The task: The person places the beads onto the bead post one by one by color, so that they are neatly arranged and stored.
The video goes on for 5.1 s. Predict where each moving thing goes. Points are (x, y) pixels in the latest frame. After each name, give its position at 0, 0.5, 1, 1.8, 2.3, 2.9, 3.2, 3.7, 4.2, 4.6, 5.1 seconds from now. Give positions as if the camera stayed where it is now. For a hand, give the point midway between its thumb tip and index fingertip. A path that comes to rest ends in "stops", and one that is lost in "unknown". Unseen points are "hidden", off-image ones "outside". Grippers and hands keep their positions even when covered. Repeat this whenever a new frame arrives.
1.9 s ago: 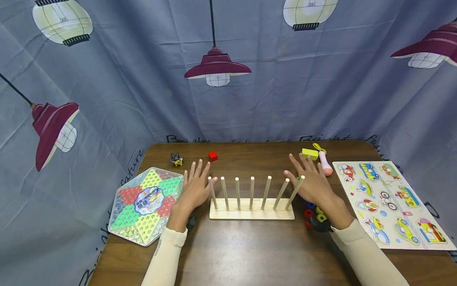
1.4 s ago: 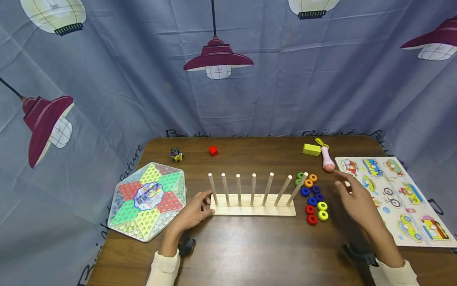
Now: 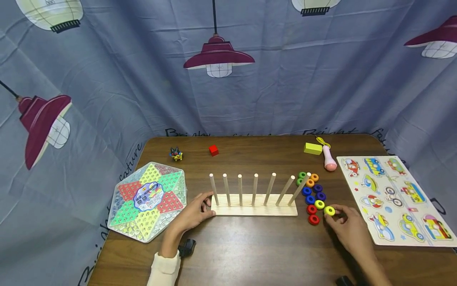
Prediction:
yellow ring bead: (329, 211) (341, 162) (260, 145) (212, 172) (212, 172) (212, 174) (213, 173) (217, 204) stops
right hand: (334, 211) (344, 165) (264, 149) (217, 175) (216, 176) (217, 170) (216, 176) (227, 168) (347, 151) (333, 200) (325, 204)

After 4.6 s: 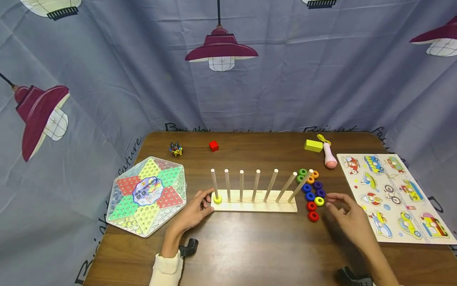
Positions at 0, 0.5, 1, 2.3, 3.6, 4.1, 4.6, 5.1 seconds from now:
yellow ring bead: (319, 201) (319, 201) (325, 195) (227, 155) (218, 198) stops
right hand: (334, 197) (325, 202) (330, 194) (230, 157) (225, 161) (331, 137) (330, 197) (318, 212)

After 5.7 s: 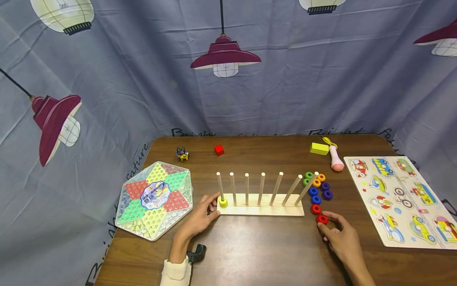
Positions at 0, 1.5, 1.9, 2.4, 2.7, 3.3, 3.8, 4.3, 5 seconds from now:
red ring bead: (322, 219) (271, 153) (236, 169) (233, 172) (234, 190) (235, 203) stops
right hand: (326, 218) (273, 154) (238, 171) (234, 174) (235, 172) (269, 156) (350, 177) (325, 206) (324, 207)

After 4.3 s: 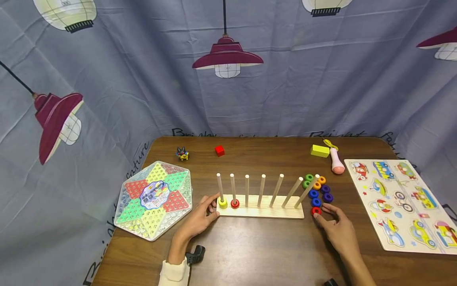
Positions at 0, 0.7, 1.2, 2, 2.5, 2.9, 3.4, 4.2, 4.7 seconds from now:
red ring bead: (316, 211) (319, 211) (329, 208) (318, 151) (260, 160) (238, 170) (234, 172) (234, 201) (234, 201)
right hand: (325, 209) (324, 209) (335, 206) (323, 152) (262, 162) (241, 171) (235, 174) (261, 166) (352, 161)

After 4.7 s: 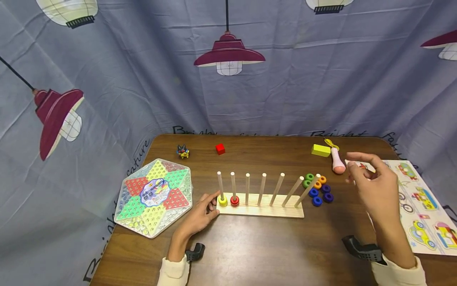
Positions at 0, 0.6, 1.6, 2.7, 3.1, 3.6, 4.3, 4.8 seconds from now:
purple ring bead: (328, 197) (328, 197) (341, 180) (259, 168) (250, 171) (246, 183) (246, 203) (246, 203)
right hand: (353, 161) (336, 195) (347, 179) (264, 169) (253, 172) (253, 169) (287, 156) (349, 165)

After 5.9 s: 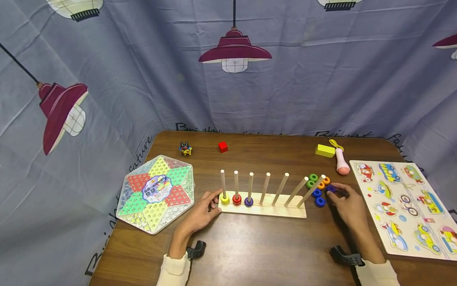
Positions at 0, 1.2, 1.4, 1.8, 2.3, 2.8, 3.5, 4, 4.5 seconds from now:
purple ring bead: (330, 189) (287, 160) (278, 164) (271, 170) (259, 171) (253, 172) (249, 199) stops
right hand: (337, 188) (294, 160) (283, 164) (274, 171) (262, 172) (255, 172) (275, 166) (355, 155) (335, 179)

